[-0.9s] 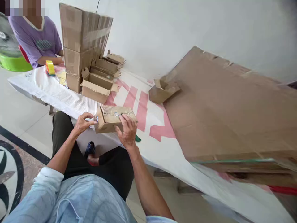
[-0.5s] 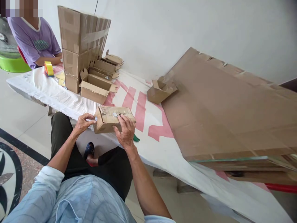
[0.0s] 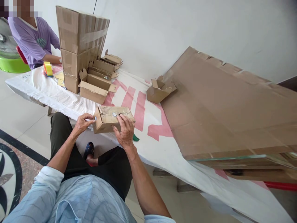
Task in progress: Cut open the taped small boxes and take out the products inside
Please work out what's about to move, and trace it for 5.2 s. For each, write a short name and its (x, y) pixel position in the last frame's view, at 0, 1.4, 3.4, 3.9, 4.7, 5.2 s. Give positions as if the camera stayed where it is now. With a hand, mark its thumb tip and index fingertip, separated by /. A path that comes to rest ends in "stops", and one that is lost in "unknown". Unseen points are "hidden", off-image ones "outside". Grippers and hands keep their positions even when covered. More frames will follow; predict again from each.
small taped cardboard box: (113, 119) (116, 116) (118, 115) stops
left hand: (96, 121)/(94, 120) (67, 118)/(68, 117) unknown
right hand: (113, 125)/(116, 116) (112, 123)/(115, 114) (110, 138)/(108, 136) (110, 137)/(107, 135) (108, 134)/(105, 134) (108, 133)/(104, 133)

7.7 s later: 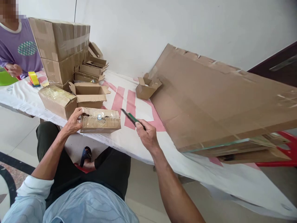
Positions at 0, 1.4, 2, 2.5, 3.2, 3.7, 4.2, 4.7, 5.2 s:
green utility knife: (133, 120) (105, 120) (115, 119) (137, 126) (139, 142) stops
left hand: (86, 123)/(90, 114) (91, 128)/(92, 117) (88, 126)/(91, 116) (87, 122)/(90, 111) (86, 126)/(83, 102) (85, 127)/(83, 103) (85, 129)/(83, 104) (85, 134)/(83, 106) (84, 136)/(83, 106)
right hand: (134, 123)/(130, 125) (106, 118)/(105, 120) (116, 119)/(120, 120) (137, 127)/(134, 126) (114, 125)/(115, 120) (106, 120)/(109, 109) (120, 116)/(122, 109) (114, 121)/(114, 117) (115, 123)/(114, 118)

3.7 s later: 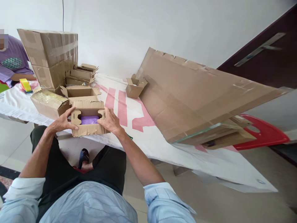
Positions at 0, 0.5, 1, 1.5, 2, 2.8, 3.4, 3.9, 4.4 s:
purple tissue pack: (90, 120) (90, 120) (90, 120) (90, 120) (90, 120) (89, 125) (90, 123) (99, 110) (100, 113)
left hand: (79, 128)/(76, 106) (79, 130)/(76, 107) (79, 135)/(76, 108) (78, 137)/(76, 108) (78, 136)/(76, 109) (82, 137)/(81, 111) (80, 135)/(81, 110) (75, 126)/(77, 107) unknown
right hand: (99, 120)/(101, 110) (111, 116)/(113, 109) (106, 120)/(106, 117) (107, 122)/(107, 118) (107, 119)/(105, 115) (93, 121)/(97, 122) (95, 117)/(100, 115) (109, 106)/(113, 105) (106, 106)/(108, 104)

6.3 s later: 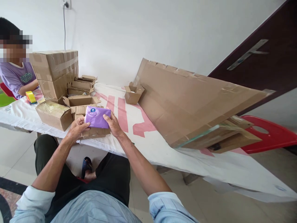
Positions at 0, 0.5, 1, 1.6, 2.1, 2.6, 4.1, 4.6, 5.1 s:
small taped cardboard box: (93, 127) (93, 127) (93, 127) (93, 127) (93, 127) (99, 122) (103, 121) stops
purple tissue pack: (97, 117) (98, 116) (103, 115) (100, 121) (130, 108) hidden (124, 122) stops
left hand: (92, 123)/(89, 120) (93, 122)/(89, 120) (97, 126)/(93, 115) (101, 130)/(93, 114) (78, 113)/(77, 109) (86, 124)/(87, 117) unknown

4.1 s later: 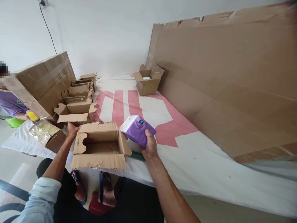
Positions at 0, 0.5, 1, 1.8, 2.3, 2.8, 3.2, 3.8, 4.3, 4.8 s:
purple tissue pack: (137, 130) (137, 130) (137, 131) (137, 130) (137, 130) (139, 124) (117, 114) (81, 114) (84, 112) (84, 112)
open empty cardboard box: hidden (75, 114) (78, 109) (82, 100) stops
right hand: (145, 128)/(142, 126) (145, 129)/(142, 128) (145, 129)/(142, 128) (147, 130)/(143, 130) (144, 130)/(143, 129) (146, 122)/(147, 118) (122, 111)/(131, 96) (130, 132)/(130, 133) (140, 132)/(140, 134) (141, 132)/(140, 134)

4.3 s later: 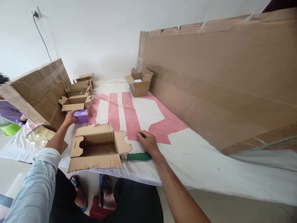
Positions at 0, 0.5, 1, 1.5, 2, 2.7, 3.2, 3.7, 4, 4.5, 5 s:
small taped cardboard box: (97, 147) (97, 147) (97, 147) (97, 147) (93, 134) (73, 120) (71, 121) (73, 118) stops
green utility knife: (137, 157) (137, 157) (137, 157) (137, 157) (137, 157) (137, 157) (137, 157) (137, 157) (137, 157) (133, 156) (129, 155)
left hand: (78, 119)/(78, 112) (77, 118)/(77, 113) (80, 120)/(79, 112) (82, 119)/(82, 119) (83, 141)/(86, 142) (68, 129)/(71, 122) (82, 130)/(80, 134) (83, 126)/(81, 130) (84, 125)/(81, 129) (87, 138)/(86, 134) (92, 150)/(93, 147)
right hand: (136, 133)/(135, 135) (136, 133)/(136, 135) (136, 132)/(135, 135) (137, 133)/(135, 135) (137, 133)/(136, 135) (137, 133)/(136, 134) (137, 134)/(136, 135) (137, 133)/(136, 135) (137, 134)/(136, 135) (130, 154)/(130, 150) (131, 156)/(130, 153)

